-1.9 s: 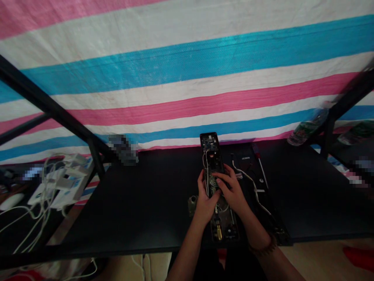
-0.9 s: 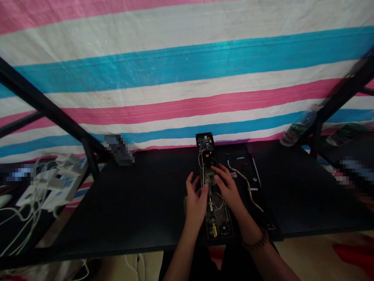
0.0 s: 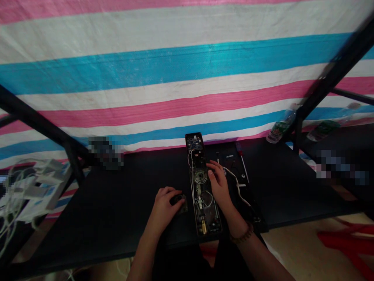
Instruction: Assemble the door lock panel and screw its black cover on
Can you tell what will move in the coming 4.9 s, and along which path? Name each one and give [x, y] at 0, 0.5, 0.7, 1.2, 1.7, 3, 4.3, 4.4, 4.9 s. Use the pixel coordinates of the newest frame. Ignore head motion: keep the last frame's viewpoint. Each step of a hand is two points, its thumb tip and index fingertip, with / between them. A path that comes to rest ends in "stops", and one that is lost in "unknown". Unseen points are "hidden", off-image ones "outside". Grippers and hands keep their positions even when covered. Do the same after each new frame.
small metal plate with a hole: [181, 204] [190, 187] [203, 184] stops
left hand: [182, 198]/[182, 192] [190, 182]/[190, 176] [204, 180]/[204, 174] [203, 178]/[204, 172] [201, 179]/[202, 170] [200, 186]/[194, 171] [196, 181]/[188, 168] stops
right hand: [210, 171]/[206, 167] [215, 169]/[209, 167] [215, 169]/[210, 167] [215, 169]/[210, 168] [205, 174]/[208, 164] [203, 186]/[208, 171] [221, 159]/[221, 151] [220, 158]/[220, 148] [221, 160]/[222, 162]

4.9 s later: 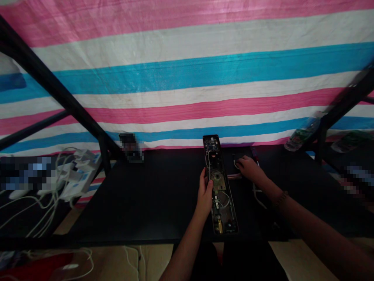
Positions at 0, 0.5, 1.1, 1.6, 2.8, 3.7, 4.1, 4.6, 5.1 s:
white connector cable: [254, 188] [253, 185] [253, 184] [238, 165] hidden hidden hidden hidden hidden
right hand: [236, 162]/[237, 165] [238, 158]/[235, 154] [250, 152]/[244, 145] [248, 138]/[239, 127] [223, 142]/[221, 143] [217, 151]/[218, 151] stops

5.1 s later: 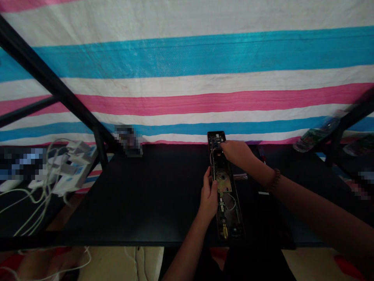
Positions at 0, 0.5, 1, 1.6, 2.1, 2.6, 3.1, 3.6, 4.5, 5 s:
right hand: [225, 150]/[224, 151] [224, 148]/[224, 150] [224, 150]/[224, 151] [224, 149]/[223, 151] [224, 148]/[224, 151] [224, 148]/[224, 151] [223, 147]/[223, 150] [225, 146]/[223, 149] [213, 152]/[213, 153] [211, 162]/[211, 164]

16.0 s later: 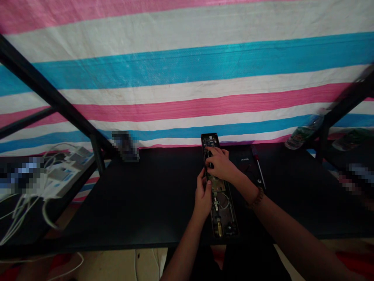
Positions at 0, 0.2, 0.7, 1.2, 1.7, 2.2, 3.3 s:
right hand: [209, 169]/[208, 169] [208, 168]/[208, 169] [209, 165]/[207, 168] [209, 166]/[208, 169] [209, 167]/[208, 169] [209, 168]/[208, 169] [210, 165]/[206, 160]

